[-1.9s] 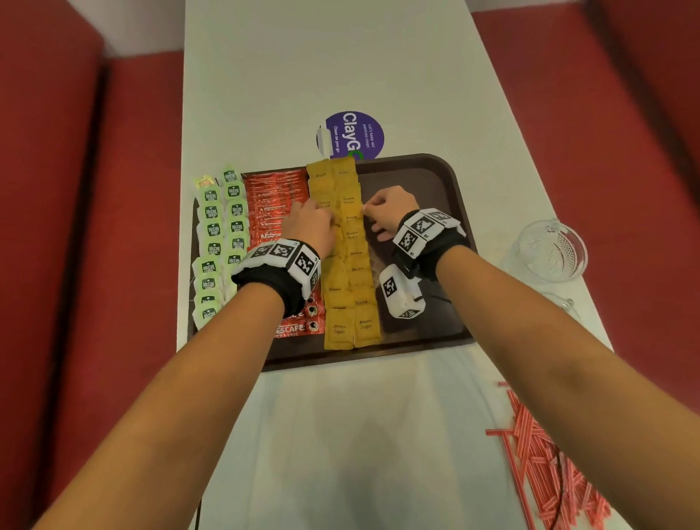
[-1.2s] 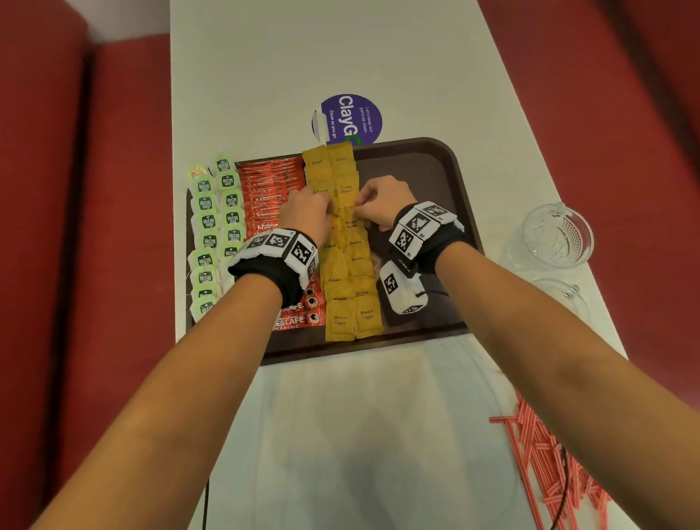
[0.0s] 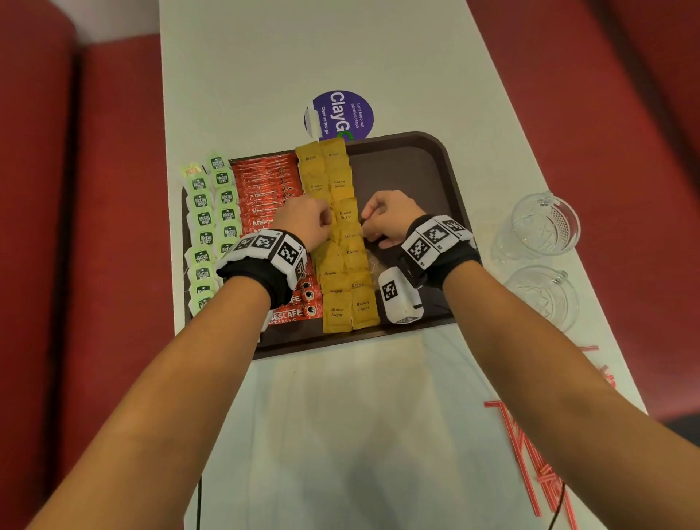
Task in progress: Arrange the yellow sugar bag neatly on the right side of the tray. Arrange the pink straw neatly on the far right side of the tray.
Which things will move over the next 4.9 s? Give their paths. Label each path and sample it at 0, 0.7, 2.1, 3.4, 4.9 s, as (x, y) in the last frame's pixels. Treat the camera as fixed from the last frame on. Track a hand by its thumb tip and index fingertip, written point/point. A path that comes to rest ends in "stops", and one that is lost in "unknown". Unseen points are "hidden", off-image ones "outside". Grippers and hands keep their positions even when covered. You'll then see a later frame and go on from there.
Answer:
left hand: (325, 222)/(327, 221) (328, 221)/(327, 218) (346, 314)/(333, 285) (317, 245)/(309, 244) (519, 432)/(504, 394)
right hand: (361, 229)/(363, 217) (356, 238)/(367, 228) (372, 296)/(375, 296) (374, 277)/(375, 274) (576, 432)/(605, 361)

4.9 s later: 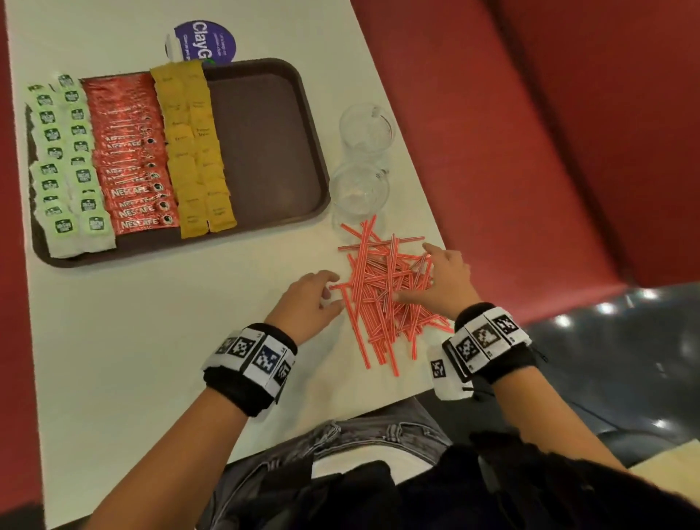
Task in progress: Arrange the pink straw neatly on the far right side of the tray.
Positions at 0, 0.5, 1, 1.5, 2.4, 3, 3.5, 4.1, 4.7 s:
bunch of pink straws: (383, 290) (378, 288) (374, 285) (369, 286) (372, 278) (312, 300) (210, 278) (194, 254) (202, 212)
left hand: (345, 298)/(340, 275) (365, 290)/(354, 257) (349, 280)/(346, 266) (320, 276)/(320, 264) (327, 270)/(336, 262) (276, 240)/(294, 258) (192, 196)/(207, 190) (173, 189)/(177, 186) (233, 252)/(229, 252)
right hand: (391, 295)/(422, 243) (376, 304)/(391, 249) (365, 295)/(388, 244) (362, 286)/(374, 238) (363, 262)/(375, 229) (300, 287)/(310, 244) (205, 275)/(203, 213) (180, 251)/(157, 211) (187, 195)/(195, 172)

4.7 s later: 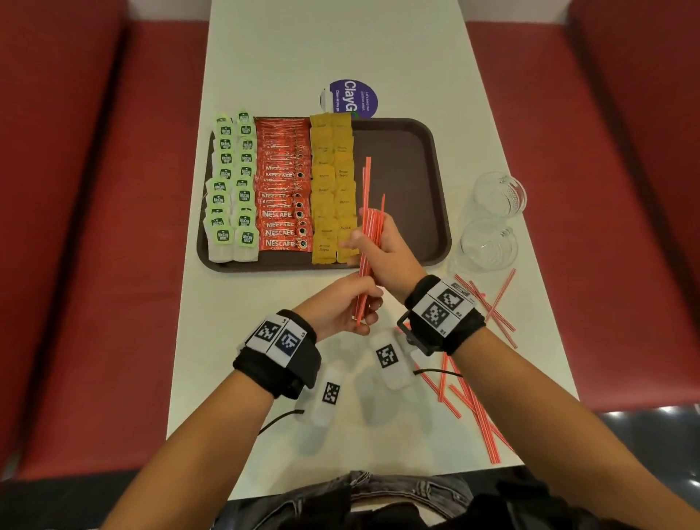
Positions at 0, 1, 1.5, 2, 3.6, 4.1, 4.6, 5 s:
bunch of pink straws: (369, 251) (394, 231) (365, 244) (328, 257) hidden hidden (367, 156) (369, 156)
left hand: (385, 291)/(379, 290) (353, 246)/(374, 266) (335, 246)/(371, 253) (308, 260)/(339, 250) unknown
right hand: (350, 233)/(355, 213) (380, 199)/(379, 212) (331, 229)/(338, 221) (275, 276)/(295, 274) unknown

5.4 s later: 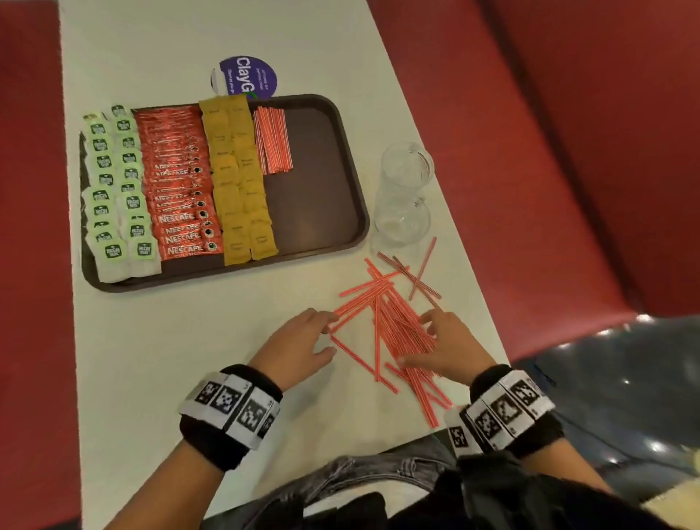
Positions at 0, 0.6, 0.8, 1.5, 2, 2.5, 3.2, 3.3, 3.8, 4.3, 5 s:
bunch of pink straws: (402, 333) (408, 339) (400, 331) (394, 317) (380, 312) (339, 290) (322, 295) (318, 294) (275, 241) (259, 244) (258, 255)
left hand: (337, 342)/(342, 310) (387, 350)/(405, 288) (381, 345)/(393, 293) (354, 306)/(364, 263) (308, 222)/(325, 223) (270, 186)/(283, 188) (303, 229)/(319, 228) (292, 220)/(306, 220) (249, 248)/(316, 274) (237, 243)/(292, 246) (260, 256)/(294, 247)
right hand: (396, 360)/(415, 320) (404, 372)/(416, 324) (402, 352)/(405, 326) (396, 327)/(401, 323) (364, 311)/(366, 315) (319, 288)/(311, 286) (294, 291)/(289, 286) (288, 285)/(284, 282) (249, 193)/(245, 195) (214, 233)/(214, 231) (215, 275)/(216, 252)

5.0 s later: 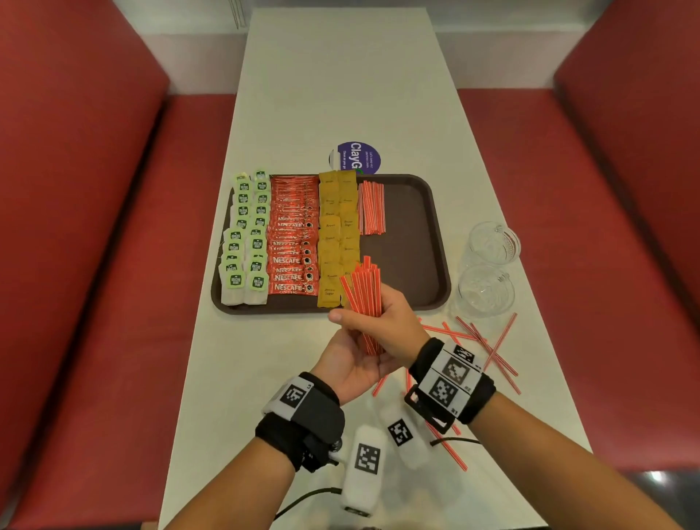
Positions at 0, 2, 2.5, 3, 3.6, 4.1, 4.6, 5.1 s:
bunch of pink straws: (366, 302) hidden hidden hidden (392, 208) stops
small bunch of pink straws: hidden (474, 412) (474, 412) (474, 412) (474, 412) (474, 412) (474, 412) (459, 392)

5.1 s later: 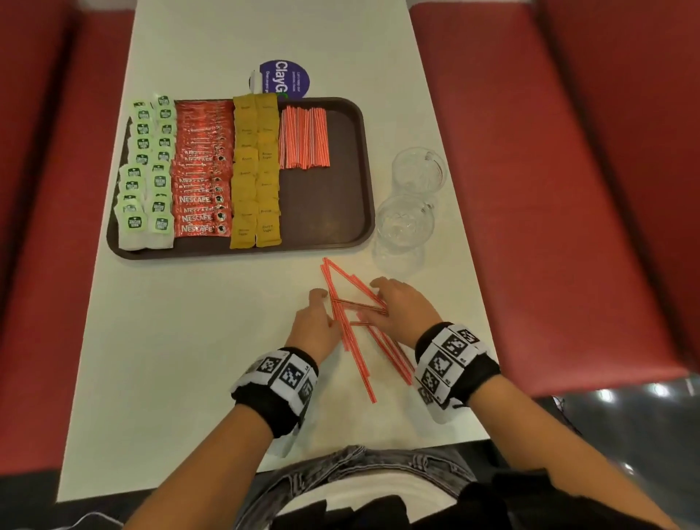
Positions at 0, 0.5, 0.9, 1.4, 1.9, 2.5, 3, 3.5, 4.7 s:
small bunch of pink straws: (377, 328) (344, 298) (340, 297) (333, 289) (348, 270) (357, 278) (358, 282) (355, 282) (327, 270)
single pink straw: (360, 366) (345, 318) (345, 318) (339, 322) (339, 317) (326, 320) (317, 368) (340, 356) hidden
left hand: (338, 319)/(328, 291) (327, 327)/(330, 318) (308, 314)/(316, 299) (314, 346)/(321, 331) (296, 341)/(307, 328) (325, 319)/(335, 308) (302, 401)/(314, 379) (326, 354)/(313, 362) (278, 195)/(265, 189)
right hand: (359, 311)/(369, 284) (367, 308)/(367, 303) (372, 340)/(369, 331) (342, 303)/(349, 300) (353, 284)/(357, 294) (361, 293)/(364, 305) (360, 298)/(362, 306) (359, 298)/(361, 307) (317, 283)/(322, 292)

